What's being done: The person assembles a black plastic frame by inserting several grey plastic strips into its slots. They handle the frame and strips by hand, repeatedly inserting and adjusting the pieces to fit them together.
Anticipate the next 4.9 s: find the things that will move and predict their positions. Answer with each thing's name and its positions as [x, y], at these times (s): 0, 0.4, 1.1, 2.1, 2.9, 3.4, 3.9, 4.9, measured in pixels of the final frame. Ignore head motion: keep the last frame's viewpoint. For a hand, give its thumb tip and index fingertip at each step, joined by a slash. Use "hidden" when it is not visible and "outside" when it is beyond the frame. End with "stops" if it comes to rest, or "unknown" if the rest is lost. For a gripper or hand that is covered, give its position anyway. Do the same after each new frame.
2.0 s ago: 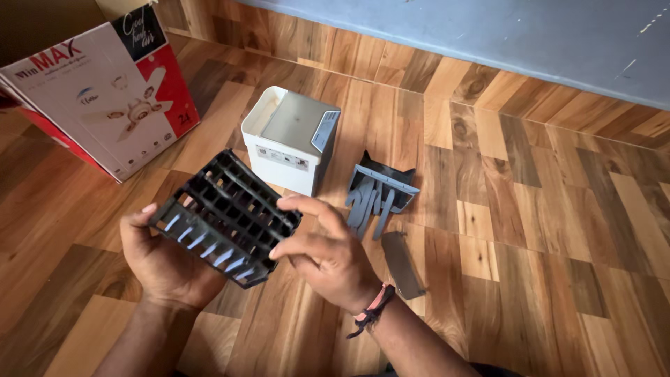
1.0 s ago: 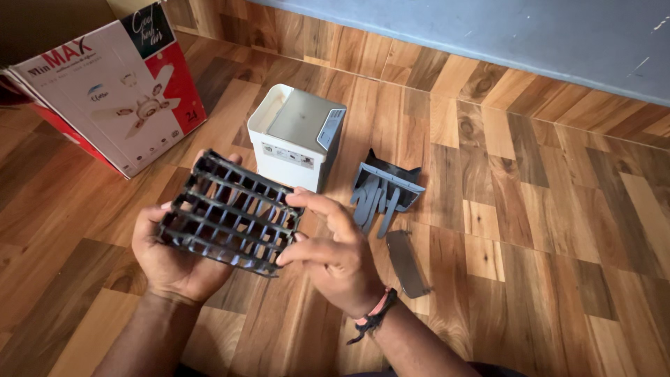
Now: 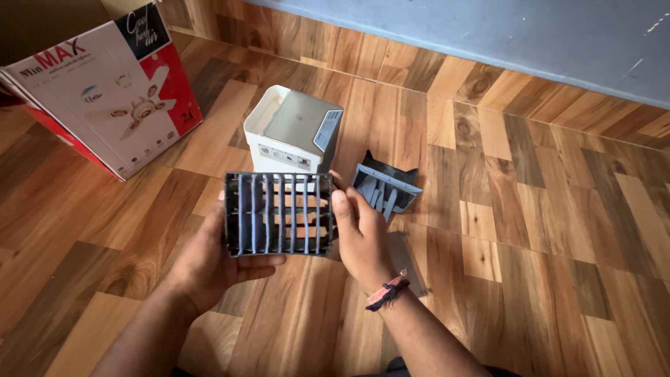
black slatted grille cartridge: [280, 214] [274, 210] [295, 198] [293, 189] [286, 212] [275, 228] [274, 249] [265, 248]
left hand: [222, 194]/[268, 216] [221, 195]/[257, 198] [281, 251]/[276, 213] [241, 208]/[252, 183] [238, 213]/[259, 209] [236, 217]/[260, 220] [250, 224]/[265, 232] [315, 295]/[319, 245]
right hand: [337, 195]/[332, 177] [333, 195]/[325, 191] [338, 193]/[339, 162] [337, 198]/[331, 169] [328, 201]/[311, 187] [311, 219]/[293, 218] [300, 239]/[287, 240] [351, 206]/[342, 197]

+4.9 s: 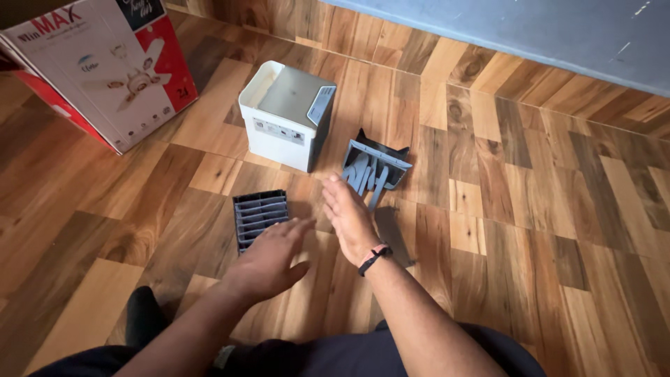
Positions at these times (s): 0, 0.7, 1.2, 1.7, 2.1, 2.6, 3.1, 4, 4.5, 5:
black plastic tray with grey frame: [377, 159] [377, 159] [381, 161] [372, 162] [362, 180] [312, 201] [284, 203] [267, 174] stops
bunch of grey plastic strips: [361, 177] [361, 177] [363, 189] [354, 189] [355, 208] [312, 233] [295, 253] [287, 269] stops
left hand: [304, 266]/[308, 220] [347, 173]/[331, 164] [366, 147]/[340, 138] [348, 138]/[346, 151] [338, 166]/[340, 174] [284, 195]/[294, 206] [257, 216]/[266, 219] [240, 222]/[224, 177] [236, 211]/[234, 185] [233, 208]/[226, 178]
right hand: [338, 181]/[331, 175] [422, 146]/[415, 148] [409, 153]/[409, 166] [398, 160]/[390, 165] [388, 174]/[377, 180] [334, 193]/[333, 195] [312, 210]/[311, 196] [311, 203]/[317, 169] [336, 186]/[336, 142] [334, 182]/[329, 146]

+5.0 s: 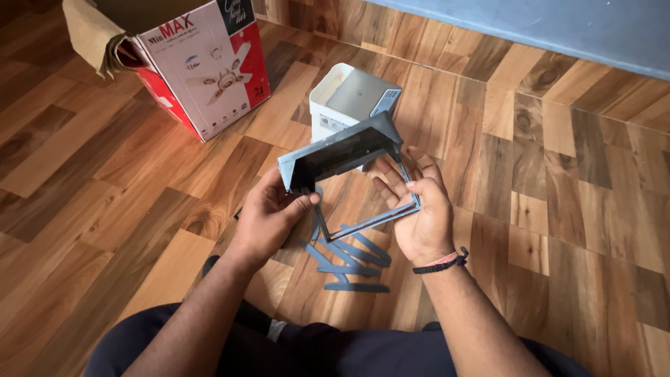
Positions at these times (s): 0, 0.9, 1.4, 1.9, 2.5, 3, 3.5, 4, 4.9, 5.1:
black plastic tray with grey frame: [345, 170] [353, 168] [332, 195] [334, 184] [351, 182] [334, 186] [327, 186] [334, 184] [323, 171] [331, 170]
grey plastic strip: [368, 244] [368, 244] [368, 244] [368, 244] [368, 244] [368, 244] [368, 244] [351, 237] [408, 154] [413, 135]
left hand: [314, 197]/[310, 169] [321, 225]/[317, 211] [305, 202]/[308, 196] [323, 207]/[329, 207] [323, 205]/[309, 181] [297, 180]/[317, 185] [294, 180]/[304, 183] [301, 180]/[309, 183] [289, 165]/[304, 169] [296, 166]/[312, 165]
right hand: [413, 183]/[410, 148] [415, 167]/[385, 153] [420, 155]/[385, 155] [382, 177]/[375, 161] [390, 182]/[386, 141] [385, 167]/[367, 144] [356, 249]/[363, 241] [358, 257]/[360, 252] [419, 157]/[418, 140] [425, 140]/[427, 121]

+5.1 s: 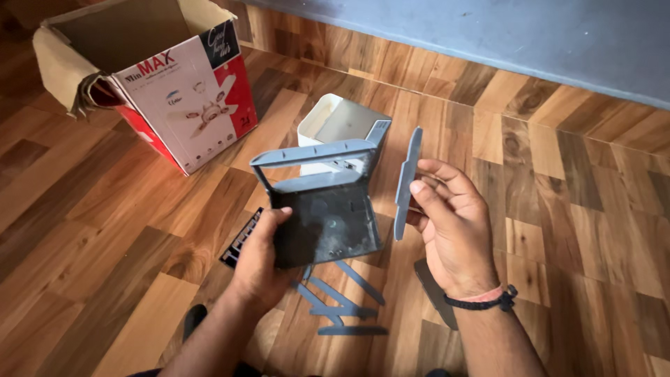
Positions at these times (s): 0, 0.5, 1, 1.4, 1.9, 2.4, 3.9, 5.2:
black plastic tray with grey frame: [321, 214] [335, 225] [335, 241] [355, 250] [349, 255] [328, 245] [317, 238] [305, 238]
grey plastic strip: [407, 183] [402, 182] [397, 190] [404, 187] [402, 184] [404, 182] hidden [391, 296]
grey plastic strip: [361, 282] [361, 282] [361, 282] [361, 282] [361, 282] [361, 282] hidden [422, 188]
left hand: [285, 212]/[301, 208] [297, 219]/[302, 203] [292, 209]/[307, 209] [286, 207]/[323, 216] [279, 209]/[327, 207] [257, 203]/[309, 209] [247, 200]/[290, 208] [244, 204]/[277, 208]
right hand: [418, 186]/[420, 166] [406, 191]/[407, 169] [405, 192]/[396, 176] [411, 190]/[408, 168] [411, 189]/[407, 166] [413, 190]/[414, 174] [359, 289]/[357, 266] [426, 198]/[416, 187]

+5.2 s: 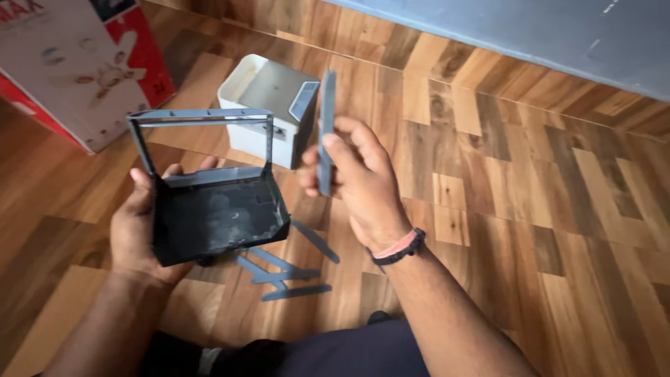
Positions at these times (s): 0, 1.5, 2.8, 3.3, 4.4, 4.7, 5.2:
black plastic tray with grey frame: [217, 201] [251, 219] [261, 213] [267, 189] [253, 185] [252, 177] [268, 179]
grey plastic strip: [327, 132] [270, 128] [272, 108] [316, 106] [306, 132] [289, 155] [332, 130]
left hand: [133, 169]/[180, 172] [182, 171]/[203, 185] [190, 172]/[213, 181] [195, 173]/[209, 177] [219, 182]/[223, 178] [209, 182]/[213, 178] [193, 180]/[204, 174]
right hand: [332, 142]/[323, 133] [303, 156]/[290, 137] [317, 152]/[312, 112] [339, 138]/[327, 118] [309, 140]/[298, 136] [284, 157]/[277, 151] [326, 133]/[322, 131]

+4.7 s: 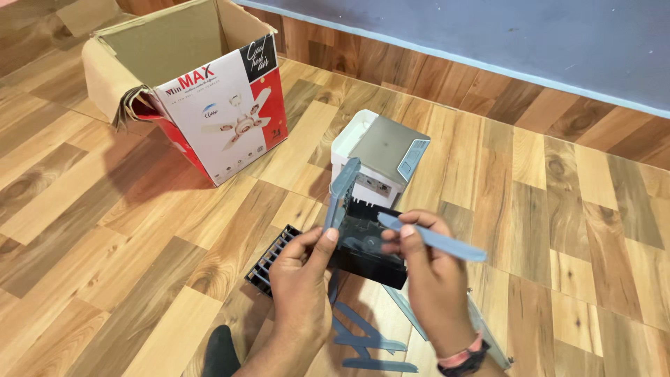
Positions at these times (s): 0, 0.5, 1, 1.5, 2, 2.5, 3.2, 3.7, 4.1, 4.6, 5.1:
black plastic tray with grey frame: [366, 237] [385, 244] [392, 246] [378, 225] [362, 241] [345, 292] [351, 248] [350, 257] [361, 266] [375, 281] [379, 283]
grey plastic strip: [432, 238] [484, 221] [501, 208] [533, 210] [505, 226] [448, 221] [461, 223] [451, 247] [476, 205] [477, 198] [453, 204]
left hand: [329, 236]/[330, 231] [316, 232]/[324, 226] [331, 231]/[356, 232] [323, 234]/[332, 227] [304, 226]/[324, 218] [332, 234]/[350, 235] [274, 221]/[363, 233] [298, 236]/[346, 232] [309, 241]/[347, 229] [333, 258]/[361, 234] [336, 258]/[364, 236]
right hand: [409, 227]/[399, 218] [455, 208]/[448, 204] [471, 198]/[458, 194] [509, 203]/[484, 185] [489, 221]/[472, 211] [440, 216]/[418, 205] [454, 217]/[433, 210] [438, 240]/[420, 234] [457, 211]/[439, 200] [459, 209]/[459, 194] [437, 219]/[447, 200]

